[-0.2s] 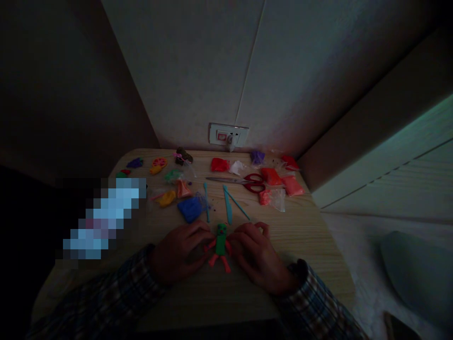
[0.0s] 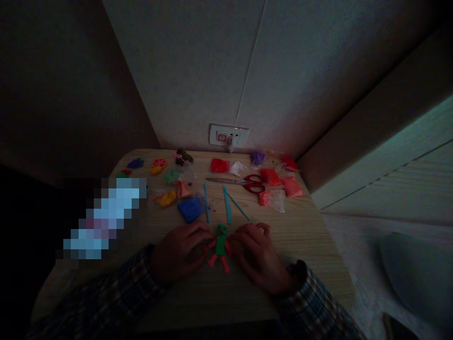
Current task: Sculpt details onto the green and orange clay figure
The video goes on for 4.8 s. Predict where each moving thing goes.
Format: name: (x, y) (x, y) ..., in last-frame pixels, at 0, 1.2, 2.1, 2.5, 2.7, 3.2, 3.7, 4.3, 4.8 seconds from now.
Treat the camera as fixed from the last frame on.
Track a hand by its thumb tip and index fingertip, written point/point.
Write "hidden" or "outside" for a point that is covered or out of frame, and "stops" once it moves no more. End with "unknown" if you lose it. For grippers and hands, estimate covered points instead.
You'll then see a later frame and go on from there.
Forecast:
left hand: (209, 251)/(217, 241) (207, 249)/(216, 243) (211, 245)/(214, 237) (214, 242)/(214, 244) (221, 252)/(218, 243) (218, 246)/(217, 239) (219, 245)/(217, 239) stops
right hand: (237, 249)/(227, 244) (242, 248)/(229, 248) (236, 237)/(228, 223) (227, 237)/(223, 228) (226, 241)/(226, 232) (232, 247)/(230, 234) (227, 236)/(229, 235) (226, 235)/(227, 234) (234, 234)/(227, 234)

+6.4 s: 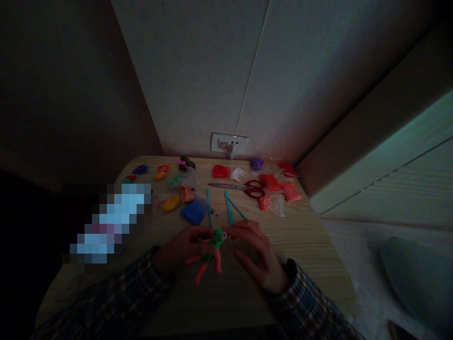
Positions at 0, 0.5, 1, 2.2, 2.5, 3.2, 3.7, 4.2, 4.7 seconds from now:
green and orange clay figure: (212, 251) (212, 253) (211, 253) (212, 259) (213, 260) (215, 266) (214, 265) (215, 259) (211, 246)
left hand: (220, 252)/(221, 250) (219, 255)/(223, 252) (218, 254)/(218, 247) (221, 263)/(219, 250) (222, 267)/(221, 253) (225, 277)/(223, 259) (224, 274)/(221, 256) (220, 265)/(224, 232) (215, 257)/(218, 225)
right hand: (233, 252)/(221, 234) (234, 250)/(221, 237) (234, 251)/(219, 235) (234, 253)/(221, 239) (234, 253)/(222, 242) (226, 259)/(220, 250) (226, 257)/(218, 248) (225, 252)/(220, 241) (230, 251)/(218, 244)

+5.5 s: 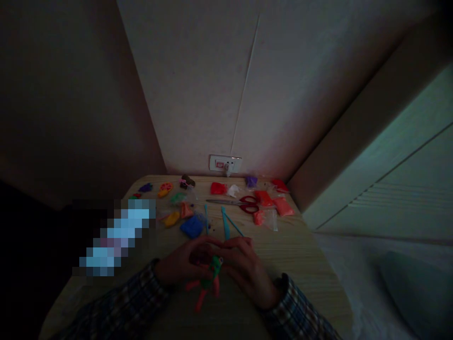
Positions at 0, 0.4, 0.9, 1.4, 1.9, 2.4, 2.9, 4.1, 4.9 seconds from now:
green and orange clay figure: (210, 276) (208, 265) (211, 270) (214, 274) (214, 257) (223, 252) (227, 258) (225, 271) (225, 272)
left hand: (214, 282)/(221, 248) (215, 267)/(219, 238) (213, 270)/(217, 242) (218, 274)/(221, 244) (220, 256)/(217, 235) (220, 251)/(220, 235) (212, 247)/(221, 238) (219, 272)/(222, 259) (221, 277)/(221, 263)
right hand: (223, 265)/(210, 251) (225, 259)/(219, 246) (220, 269)/(212, 243) (225, 259)/(217, 251) (225, 257)/(220, 239) (220, 259)/(220, 244) (229, 263)/(224, 256) (226, 275)/(226, 266) (227, 276)/(225, 270)

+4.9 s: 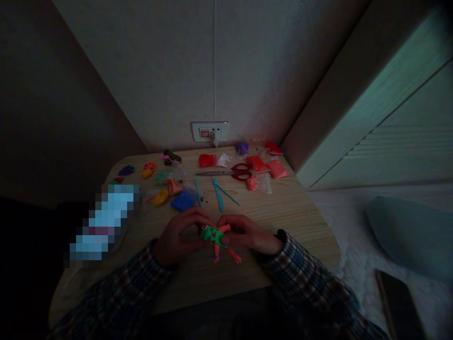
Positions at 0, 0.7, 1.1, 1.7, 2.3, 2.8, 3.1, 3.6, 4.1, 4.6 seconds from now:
green and orange clay figure: (219, 239) (221, 236) (221, 237) (217, 232) (214, 228) (210, 229) (215, 246) (215, 250) (217, 225) (217, 222)
right hand: (219, 243)/(219, 238) (223, 239)/(220, 236) (223, 240)/(220, 237) (241, 248)/(217, 202) (219, 266)/(214, 200) (223, 265)/(212, 204) (225, 251)/(211, 210) (215, 250)/(211, 233) (220, 221)/(222, 210) (221, 218)/(226, 211)

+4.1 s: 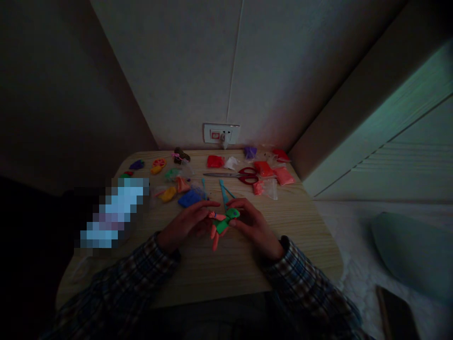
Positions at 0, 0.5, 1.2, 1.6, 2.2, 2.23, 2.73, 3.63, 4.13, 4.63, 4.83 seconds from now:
green and orange clay figure: (223, 225) (223, 222) (223, 223) (223, 222) (222, 224) (222, 225) (219, 226) (217, 217) stops
left hand: (210, 211)/(221, 206) (214, 220)/(225, 213) (216, 229)/(225, 218) (216, 226)/(225, 212) (215, 225)/(224, 221) (214, 224)/(224, 220) (212, 225)/(221, 223) (210, 217)/(211, 217) (213, 220)/(211, 211) stops
right hand: (227, 221)/(229, 211) (228, 219)/(232, 212) (227, 219)/(232, 216) (227, 220)/(230, 219) (242, 207)/(229, 214) (241, 208)/(230, 215) (238, 217)/(230, 218) (235, 222)/(230, 210) (226, 225)/(223, 216) (224, 227)/(222, 221) (226, 225)/(225, 220)

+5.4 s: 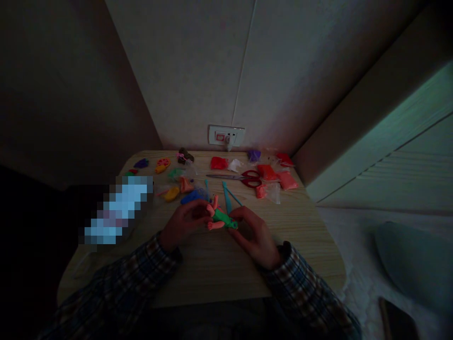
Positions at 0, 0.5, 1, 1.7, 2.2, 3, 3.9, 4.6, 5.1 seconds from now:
green and orange clay figure: (221, 217) (221, 219) (221, 218) (222, 220) (223, 219) (226, 226) (219, 222) stops
left hand: (216, 221)/(212, 212) (216, 221)/(213, 214) (217, 221)/(213, 215) (218, 226)/(213, 217) (218, 226)/(212, 218) (210, 213)/(212, 211) (218, 226)/(219, 211) stops
right hand: (230, 227)/(228, 223) (230, 229)/(229, 224) (232, 226)/(231, 221) (233, 226)/(232, 222) (233, 226)/(233, 220) (234, 222)/(228, 212) (224, 226)/(221, 215) stops

